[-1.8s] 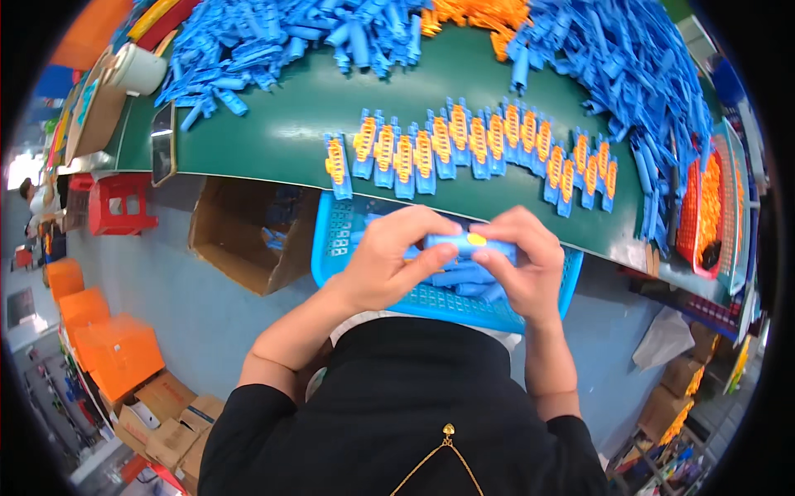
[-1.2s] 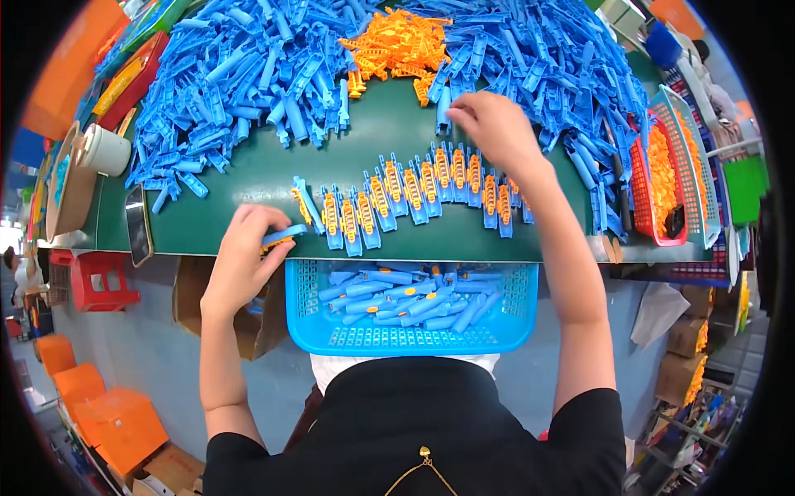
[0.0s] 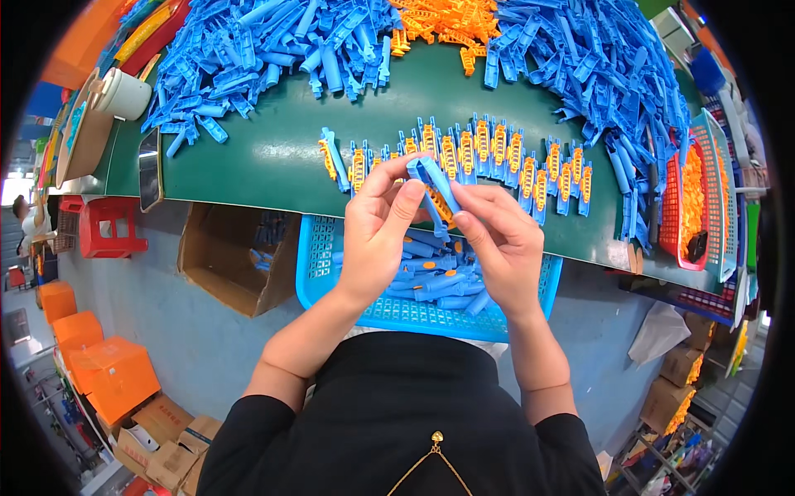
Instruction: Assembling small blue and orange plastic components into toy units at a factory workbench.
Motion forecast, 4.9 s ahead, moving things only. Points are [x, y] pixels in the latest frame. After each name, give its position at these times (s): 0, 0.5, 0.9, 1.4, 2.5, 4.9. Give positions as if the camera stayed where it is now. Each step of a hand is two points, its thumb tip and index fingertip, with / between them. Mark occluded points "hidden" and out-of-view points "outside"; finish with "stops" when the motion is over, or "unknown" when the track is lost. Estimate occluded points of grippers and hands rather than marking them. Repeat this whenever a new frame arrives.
blue shell with orange insert: [434, 205] [423, 206] [431, 212] [443, 206] [428, 230] hidden
blue shell with orange insert: [333, 159] [333, 159] [333, 159] [333, 159] [333, 159] [427, 206]
blue rounded cover shell: [439, 182] [432, 195] [431, 203] [449, 198] [433, 236] hidden
blue rounded cover shell: [492, 68] [492, 68] [492, 68] [492, 68] [492, 68] [435, 193]
left hand: [415, 183]/[424, 155] [413, 193]/[421, 169] [424, 217]/[409, 179] [427, 217]/[444, 192] [416, 247]/[412, 209] [417, 204]/[421, 177]
right hand: [456, 219]/[450, 188] [441, 234]/[440, 196] [438, 228]/[451, 198] [451, 216]/[454, 197] [439, 249]/[448, 210] [443, 223]/[441, 183]

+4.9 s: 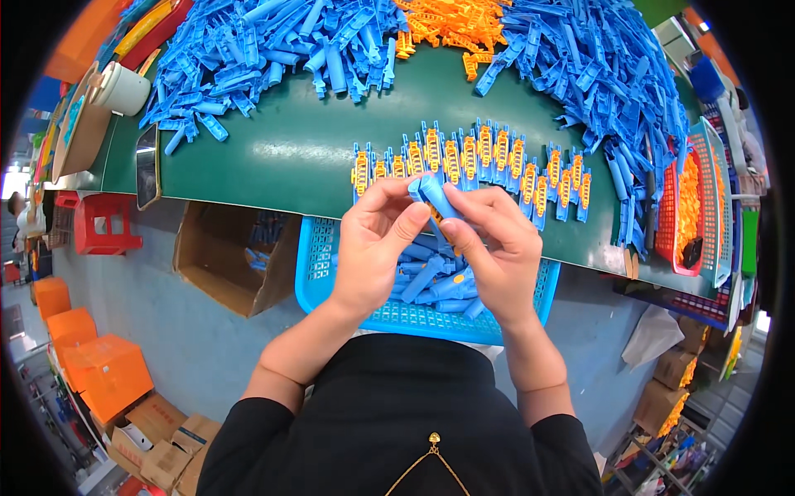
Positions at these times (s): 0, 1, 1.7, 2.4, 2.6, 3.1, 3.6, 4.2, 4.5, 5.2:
blue shell with orange insert: [434, 212] [434, 221] [443, 216] [428, 243] [427, 241] hidden hidden hidden hidden hidden
blue shell with orange insert: [361, 171] [361, 171] [361, 171] [361, 171] [361, 171] [361, 171] [317, 168] [396, 206] [424, 201] [424, 210]
blue rounded cover shell: [439, 198] [437, 209] [453, 208] [426, 235] [433, 244] hidden hidden hidden hidden hidden
blue rounded cover shell: [491, 76] [491, 76] [491, 76] [491, 76] [491, 76] [491, 76] [493, 59] [433, 189] [435, 190] [428, 199]
left hand: [421, 209]/[424, 181] [420, 210]/[409, 180] [423, 225]/[440, 201] [443, 250]/[435, 261] [425, 202]/[438, 266] [334, 194]/[354, 184] [346, 191]/[341, 179] [376, 172]/[408, 173] [409, 190]/[421, 167] [406, 188]/[410, 170]
right hand: [445, 228]/[445, 188] [431, 242]/[447, 199] [448, 230]/[454, 205] [454, 243]/[456, 230] [468, 215]/[459, 202] [497, 169]/[486, 148] [499, 84]/[490, 64] [429, 218]/[435, 173] [429, 213]/[435, 177] [419, 232]/[432, 185]

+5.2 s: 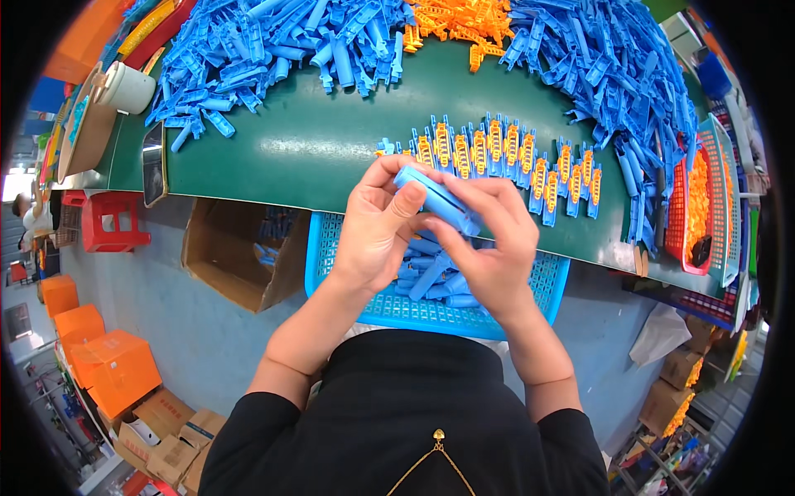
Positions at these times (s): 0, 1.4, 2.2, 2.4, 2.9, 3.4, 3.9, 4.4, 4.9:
blue shell with orange insert: [435, 206] [433, 213] [433, 233] [438, 212] hidden hidden hidden hidden hidden
blue shell with orange insert: [385, 149] [385, 149] [385, 149] [385, 149] [375, 181] [369, 185] [451, 210] [451, 210] [442, 210]
blue rounded cover shell: [440, 195] [430, 207] [437, 238] [438, 218] hidden hidden hidden hidden hidden
blue rounded cover shell: hidden hidden hidden hidden hidden [587, 91] [460, 191] [463, 192] [447, 196]
left hand: [416, 183]/[420, 165] [447, 218]/[439, 213] [426, 196]/[446, 232] [414, 229]/[421, 211] [361, 194]/[373, 174] [372, 185]/[385, 173] [429, 180]/[453, 165] [434, 194]/[443, 175] [438, 195]/[441, 180]
right hand: [429, 228]/[442, 180] [456, 214]/[457, 194] [451, 228]/[445, 185] [456, 223]/[457, 190] [524, 189]/[520, 170] [578, 79]/[584, 76] [468, 195]/[447, 167] [470, 226]/[473, 185] [454, 229]/[456, 187]

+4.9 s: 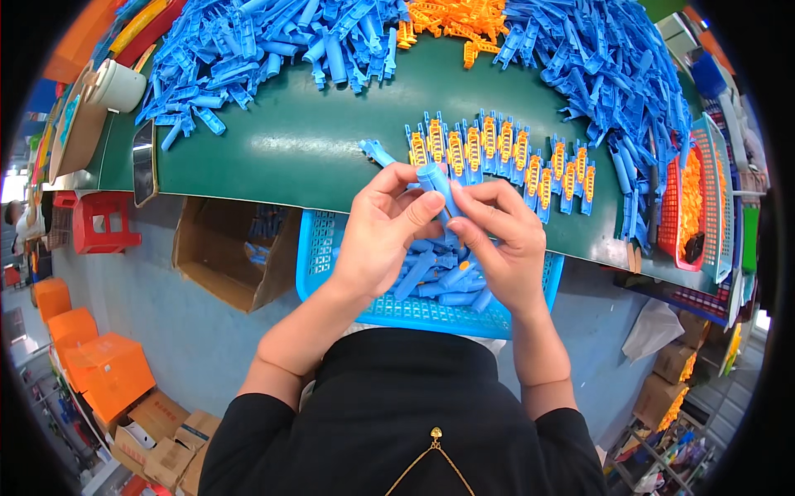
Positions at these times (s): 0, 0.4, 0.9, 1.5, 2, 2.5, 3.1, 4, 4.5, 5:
blue shell with orange insert: [436, 207] [437, 211] [432, 224] [453, 206] [437, 226] [439, 244] [450, 261] hidden hidden hidden
blue shell with orange insert: [379, 154] [379, 154] [379, 154] [379, 154] [379, 154] [379, 154] [379, 154] [399, 179] [459, 200] [457, 198]
blue rounded cover shell: [441, 192] [442, 200] [429, 215] [459, 200] [432, 217] [442, 245] [443, 270] hidden hidden hidden
blue rounded cover shell: hidden hidden hidden hidden hidden hidden hidden [566, 114] [472, 190] [460, 184]
left hand: [432, 192]/[435, 176] [433, 202]/[420, 166] [431, 227]/[413, 193] [433, 216]/[451, 185] [458, 241]/[449, 215] [433, 203]/[451, 256] [396, 218]/[411, 206] [373, 151]/[420, 148] [431, 179]/[449, 152] [444, 187]/[450, 150]
right hand: [448, 226]/[450, 184] [440, 234]/[457, 203] [449, 233]/[463, 202] [463, 217]/[468, 199] [463, 225]/[465, 204] [468, 219]/[466, 195] [461, 263]/[460, 236] [581, 143]/[575, 110] [477, 212]/[486, 179] [461, 217]/[469, 183]

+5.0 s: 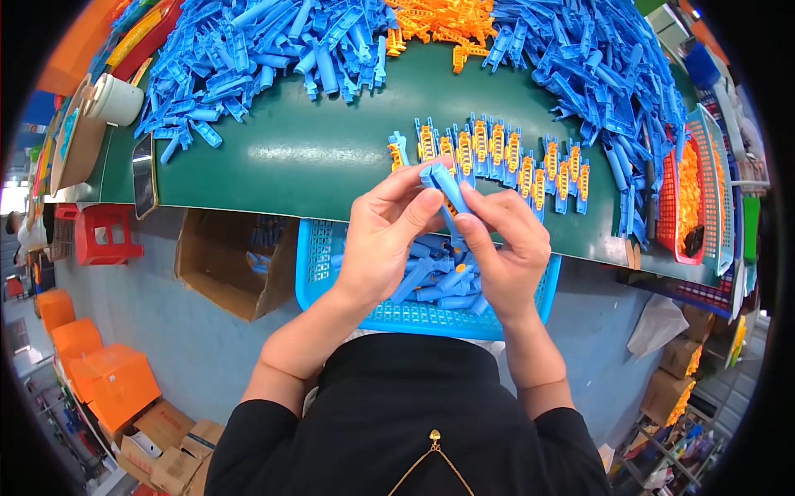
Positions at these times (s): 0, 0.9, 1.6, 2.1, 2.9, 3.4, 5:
blue shell with orange insert: [445, 205] [438, 210] [431, 225] hidden hidden hidden hidden
blue shell with orange insert: [397, 151] [397, 151] [397, 151] [397, 176] [425, 180] [446, 191] [430, 200]
blue rounded cover shell: [451, 190] [440, 202] [429, 218] hidden hidden hidden hidden
blue rounded cover shell: hidden hidden hidden hidden [477, 169] [459, 178] [434, 193]
left hand: [434, 193]/[441, 156] [436, 222]/[427, 188] [454, 231]/[447, 220] [373, 182]/[385, 167] [400, 163]/[428, 153] [423, 180]/[428, 158] [420, 194]/[411, 162]
right hand: [454, 222]/[460, 188] [466, 220]/[475, 190] [461, 219]/[467, 213] [546, 174]/[544, 174] [481, 189]/[473, 150] [468, 198]/[465, 164] [438, 228]/[454, 198]

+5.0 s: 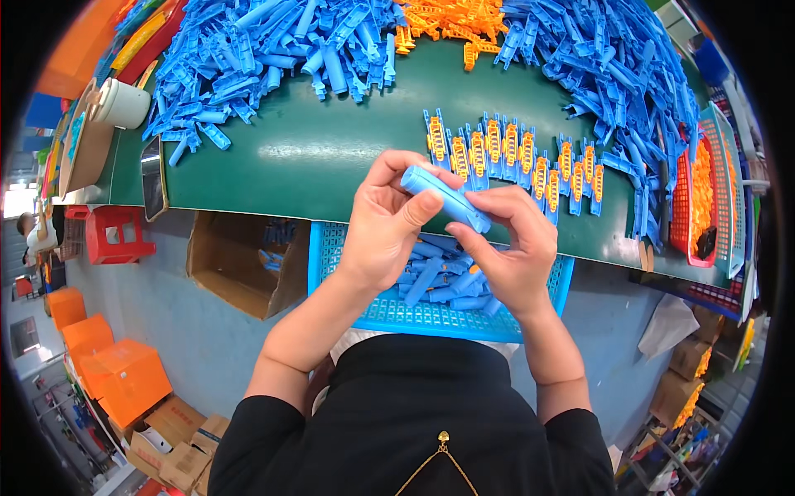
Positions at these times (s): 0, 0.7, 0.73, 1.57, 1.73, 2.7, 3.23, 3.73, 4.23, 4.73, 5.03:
blue shell with orange insert: [442, 206] [463, 198] [463, 199] [460, 206] [451, 227] hidden hidden hidden hidden hidden hidden
blue shell with orange insert: [436, 138] [436, 138] [436, 138] [436, 138] [436, 138] [412, 154] [443, 212] [458, 196] [454, 203] [450, 193] [447, 196]
blue rounded cover shell: [446, 196] [470, 192] [469, 193] [466, 198] [454, 232] hidden hidden hidden hidden hidden hidden
blue rounded cover shell: hidden hidden hidden hidden hidden [578, 86] [485, 182] [464, 176] [457, 185] [458, 180] [452, 183]
left hand: [432, 198]/[423, 164] [443, 204]/[458, 178] [445, 204]/[459, 179] [454, 194]/[459, 230] [446, 182]/[466, 234] [422, 169]/[418, 164] [437, 178]/[464, 192] [431, 170]/[455, 153] [429, 172]/[451, 156] stops
right hand: [450, 231]/[466, 200] [474, 210]/[472, 188] [473, 209]/[472, 187] [479, 201]/[477, 187] [473, 207]/[467, 181] [577, 99]/[583, 87] [466, 211]/[467, 163] [471, 200]/[473, 164] [470, 210]/[473, 166] [462, 215]/[466, 173] [455, 220]/[455, 177]

